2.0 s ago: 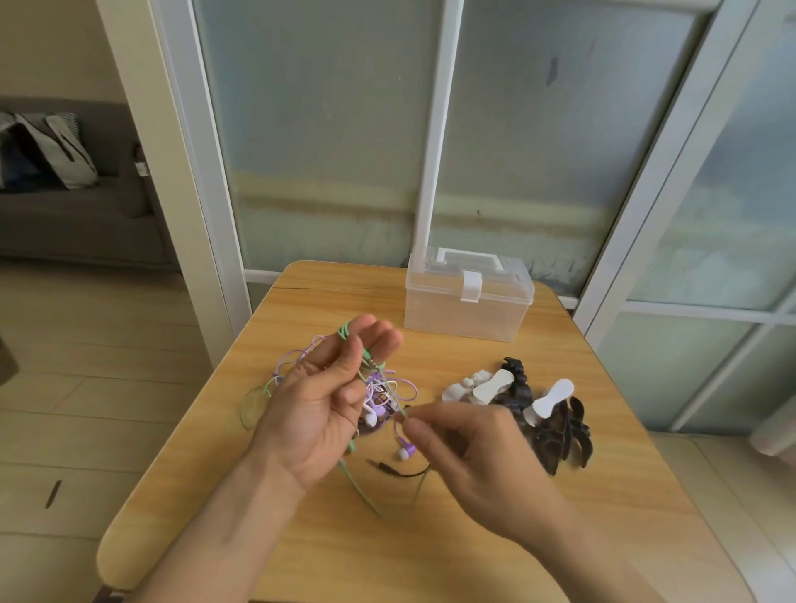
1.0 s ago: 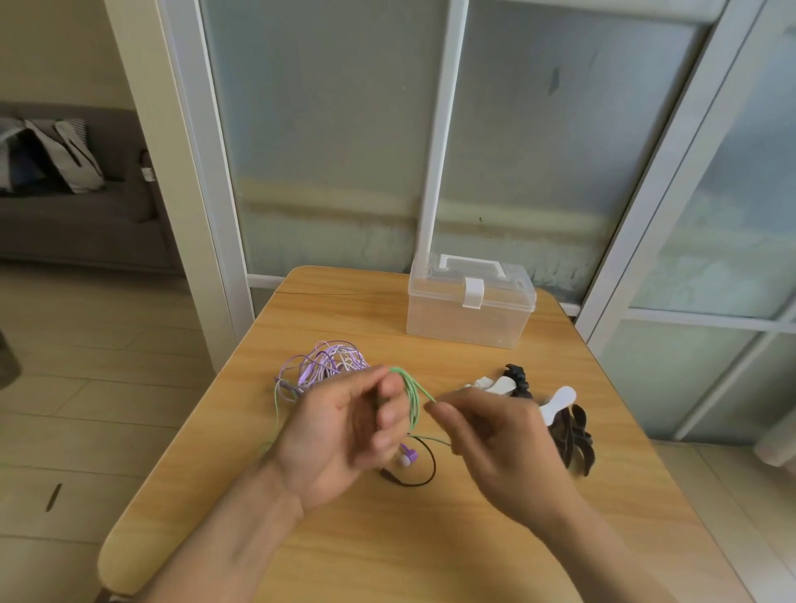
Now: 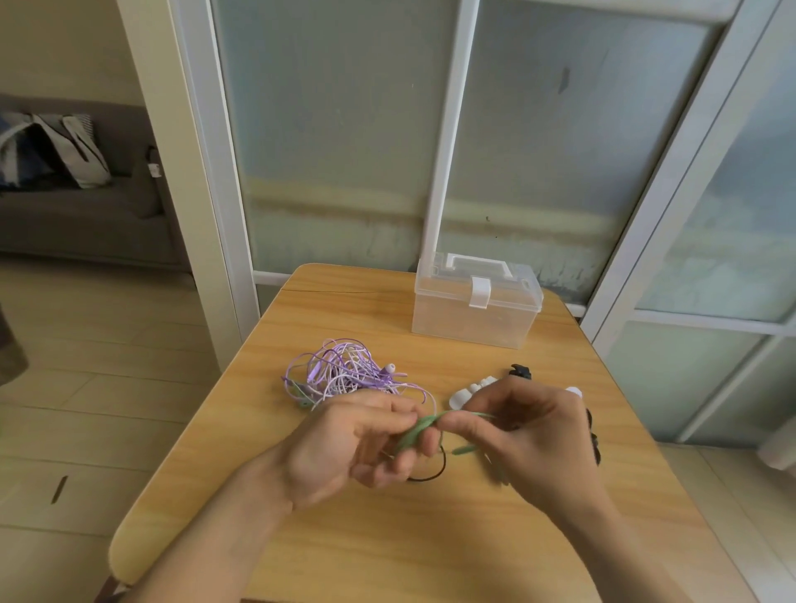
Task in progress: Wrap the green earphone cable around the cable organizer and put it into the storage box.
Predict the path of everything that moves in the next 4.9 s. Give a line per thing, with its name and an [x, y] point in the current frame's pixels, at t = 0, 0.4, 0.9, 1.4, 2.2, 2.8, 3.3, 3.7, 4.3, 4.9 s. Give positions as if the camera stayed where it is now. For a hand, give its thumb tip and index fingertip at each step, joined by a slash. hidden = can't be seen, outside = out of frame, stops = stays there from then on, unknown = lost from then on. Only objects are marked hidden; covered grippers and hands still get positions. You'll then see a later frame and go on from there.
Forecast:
green earphone cable: [418, 431] [393, 371] [352, 356] [391, 360] [355, 343] [301, 321] [379, 383] [351, 320] [381, 446] [330, 309]
left hand: [422, 421]/[435, 446] [370, 362]/[366, 368] [346, 338]/[360, 326] [400, 379]/[394, 383] [383, 342]/[373, 352] [323, 306]/[325, 321] [374, 372]/[338, 380] [356, 341]/[381, 328] [404, 422]/[377, 453] [284, 288]/[319, 289]
right hand: [442, 420]/[466, 423] [428, 404]/[424, 430] [401, 452]/[408, 471] [452, 407]/[458, 414] [449, 232]/[431, 265] [499, 192]/[472, 249] [556, 279]/[587, 276] [533, 352]/[519, 373] [553, 332]/[538, 356] [523, 351]/[519, 431]

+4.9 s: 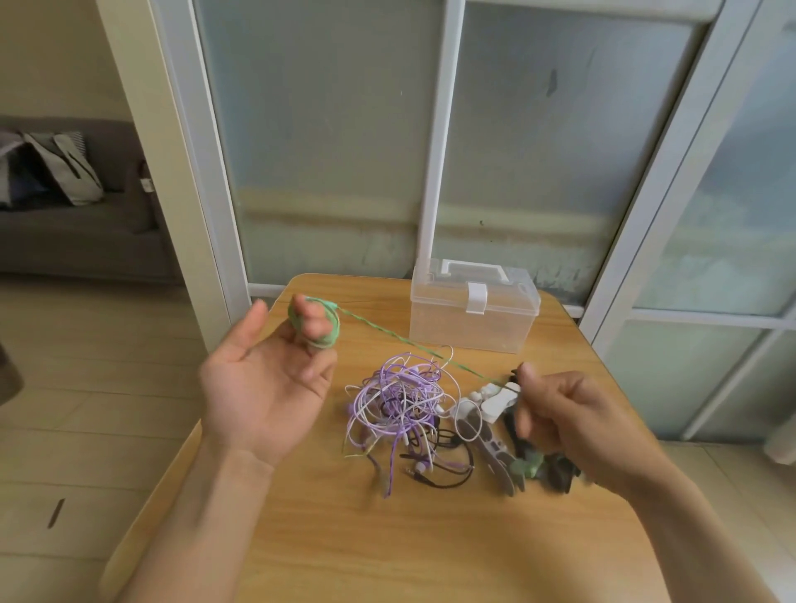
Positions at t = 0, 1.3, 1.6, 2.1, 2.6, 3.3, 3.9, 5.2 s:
green earphone cable: [322, 323] [322, 334] [374, 414] [354, 356] [388, 372] [377, 429] [398, 427] [538, 392]
left hand: [275, 304]/[311, 303] [314, 326]/[341, 320] [387, 390]/[392, 424] [336, 334]/[369, 338] [391, 390]/[400, 406] [370, 418]/[359, 451] [397, 411]/[388, 443] [511, 397]/[509, 374]
right hand: [522, 359]/[521, 441] [417, 507]/[451, 558] [480, 434]/[506, 465] [408, 434]/[406, 475] [411, 429]/[406, 459] [390, 443]/[374, 410] [399, 435]/[397, 447] [556, 383]/[524, 407]

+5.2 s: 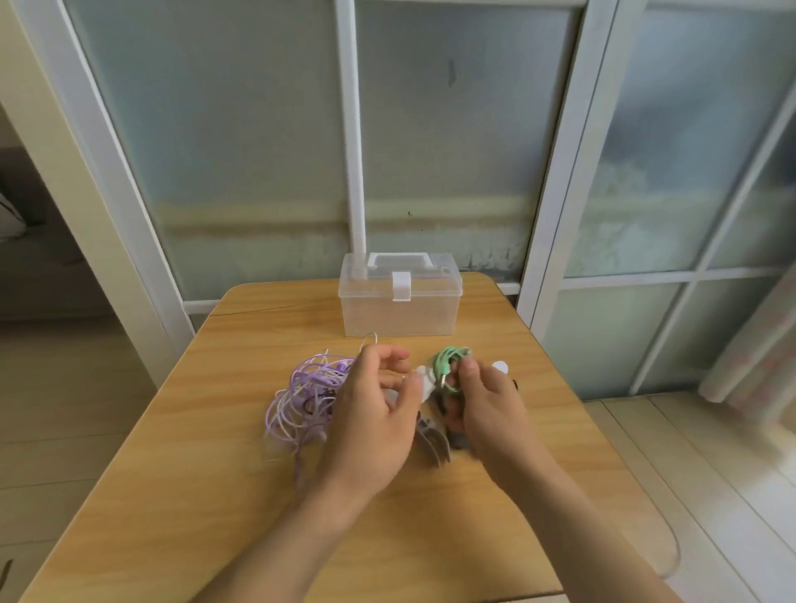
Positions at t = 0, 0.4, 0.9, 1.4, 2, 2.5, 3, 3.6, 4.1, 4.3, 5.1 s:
green earphone cable: [449, 366] [516, 351] [510, 338] [376, 385] [373, 434] [372, 406] [371, 379] [336, 404] [349, 405] [350, 403] [345, 397]
gray cable organizer: [432, 440] [431, 444] [415, 342] [339, 388] [345, 391] [358, 401] [351, 395] [319, 373] [330, 378] [327, 378] [322, 375]
left hand: [417, 373]/[413, 352] [425, 433]/[448, 411] [428, 331]/[421, 313] [360, 395]/[357, 386] [372, 392]/[371, 376] [375, 398]/[377, 373] [355, 406]/[360, 361] [325, 407]/[329, 364] [337, 415]/[341, 377] [339, 408]/[343, 369] [331, 397]/[335, 364]
right hand: [465, 355]/[438, 382] [539, 339]/[511, 348] [515, 321]/[494, 324] [376, 368]/[349, 388] [352, 392]/[334, 416] [347, 409]/[332, 416] [372, 372]/[384, 375] [341, 407]/[345, 396] [359, 421]/[352, 410] [358, 420]/[356, 411] [355, 424]/[359, 414]

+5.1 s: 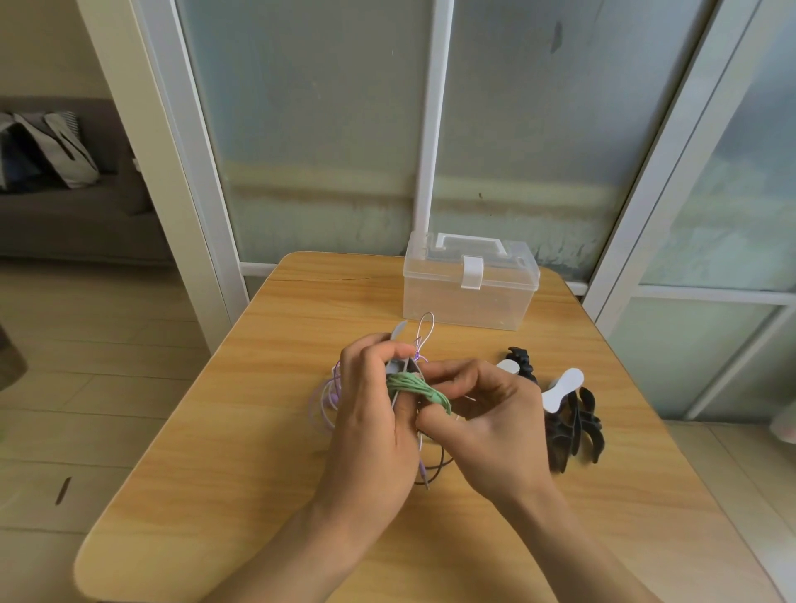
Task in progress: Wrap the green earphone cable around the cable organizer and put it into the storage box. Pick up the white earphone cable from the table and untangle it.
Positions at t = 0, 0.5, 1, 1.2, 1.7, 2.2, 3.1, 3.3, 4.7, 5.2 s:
green earphone cable: [419, 388] [428, 377] [399, 377] [421, 387] [505, 337] [520, 348] [490, 275] hidden [416, 297] [412, 284]
gray cable organizer: [397, 361] [413, 394] [411, 373] [427, 381] [508, 355] [529, 349] [483, 279] [486, 284] hidden [411, 297]
left hand: [402, 385]/[414, 350] [423, 386]/[436, 367] [426, 371]/[401, 342] [444, 370]/[436, 363] [507, 320]/[511, 325] [458, 294]/[482, 250] [475, 156]/[485, 166] [472, 185]/[475, 179] [425, 297]/[408, 257] [407, 308]/[390, 271]
right hand: [425, 417]/[433, 408] [436, 382]/[438, 367] [421, 374]/[418, 368] [452, 362]/[453, 357] [525, 321]/[486, 331] [546, 308]/[524, 323] [498, 276]/[498, 270] [493, 275]/[503, 288] [409, 278]/[425, 298] [438, 263]/[442, 279]

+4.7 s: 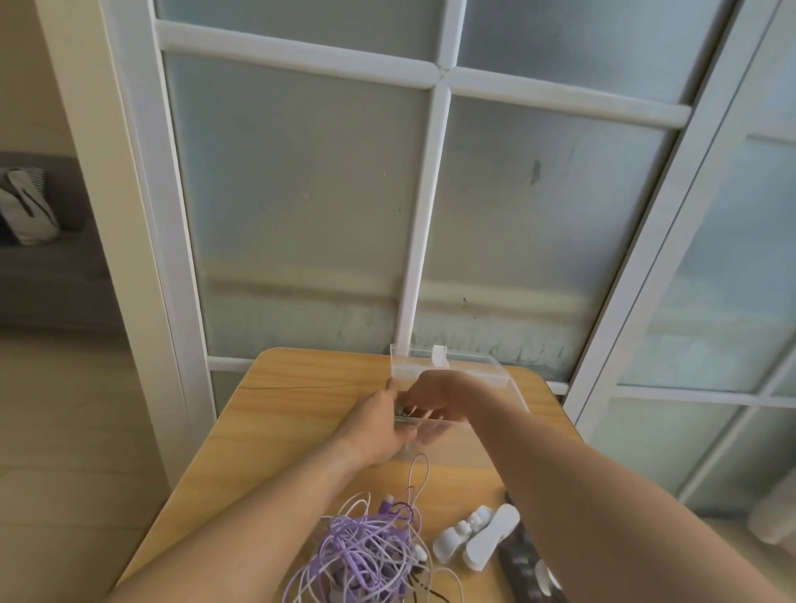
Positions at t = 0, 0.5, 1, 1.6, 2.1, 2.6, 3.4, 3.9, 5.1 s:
tangled purple and black earphones: [364, 553] [364, 553] [383, 579] [339, 515] [336, 528] [346, 561] [380, 581] [373, 567] [372, 578]
white earphone cable: hidden [413, 513] [432, 550] [442, 497] [462, 510] [461, 530] [481, 554] [492, 586] [461, 593]
left hand: [415, 425]/[396, 374] [403, 464]/[382, 411] outside/[395, 589] [328, 553]/[342, 476] [381, 539]/[382, 544] [365, 515]/[364, 505] [416, 568]/[412, 583] [386, 556]/[404, 527] [397, 593]/[387, 580]
right hand: [397, 396]/[413, 417] [437, 414]/[440, 429] outside/[426, 485] [459, 503]/[452, 483] [501, 517]/[485, 493] [510, 519]/[511, 516] [478, 525]/[474, 547] [499, 530]/[497, 549] [444, 556]/[448, 586]

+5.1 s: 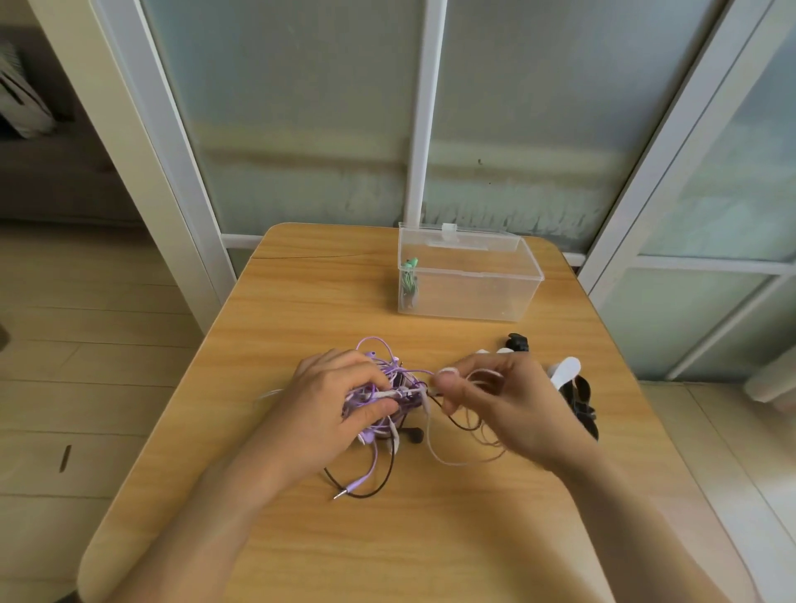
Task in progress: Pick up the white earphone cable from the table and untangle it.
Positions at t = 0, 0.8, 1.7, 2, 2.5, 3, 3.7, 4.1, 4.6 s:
tangled purple and black earphones: [381, 400] [378, 404] [386, 379] [394, 401] [374, 391] [380, 384] [358, 400] [384, 420] [402, 394]
white earphone cable: [454, 404] [424, 419] [476, 344] [519, 340] [456, 372] [484, 335] [468, 361] [438, 373] [485, 330]
left hand: [396, 399]/[390, 395] [405, 404]/[389, 380] [417, 375]/[408, 294] [413, 370]/[415, 381] [394, 353]/[400, 350] [395, 386]/[398, 337] [361, 335]/[362, 331] [401, 344]/[408, 346] [396, 343]/[393, 356]
right hand: [438, 373]/[441, 395] [412, 432]/[427, 442] [477, 310]/[451, 330] [533, 282]/[507, 315] [416, 394]/[419, 377] [459, 317]/[451, 334] [428, 357]/[429, 369] [401, 362]/[402, 373] [482, 305]/[475, 325]

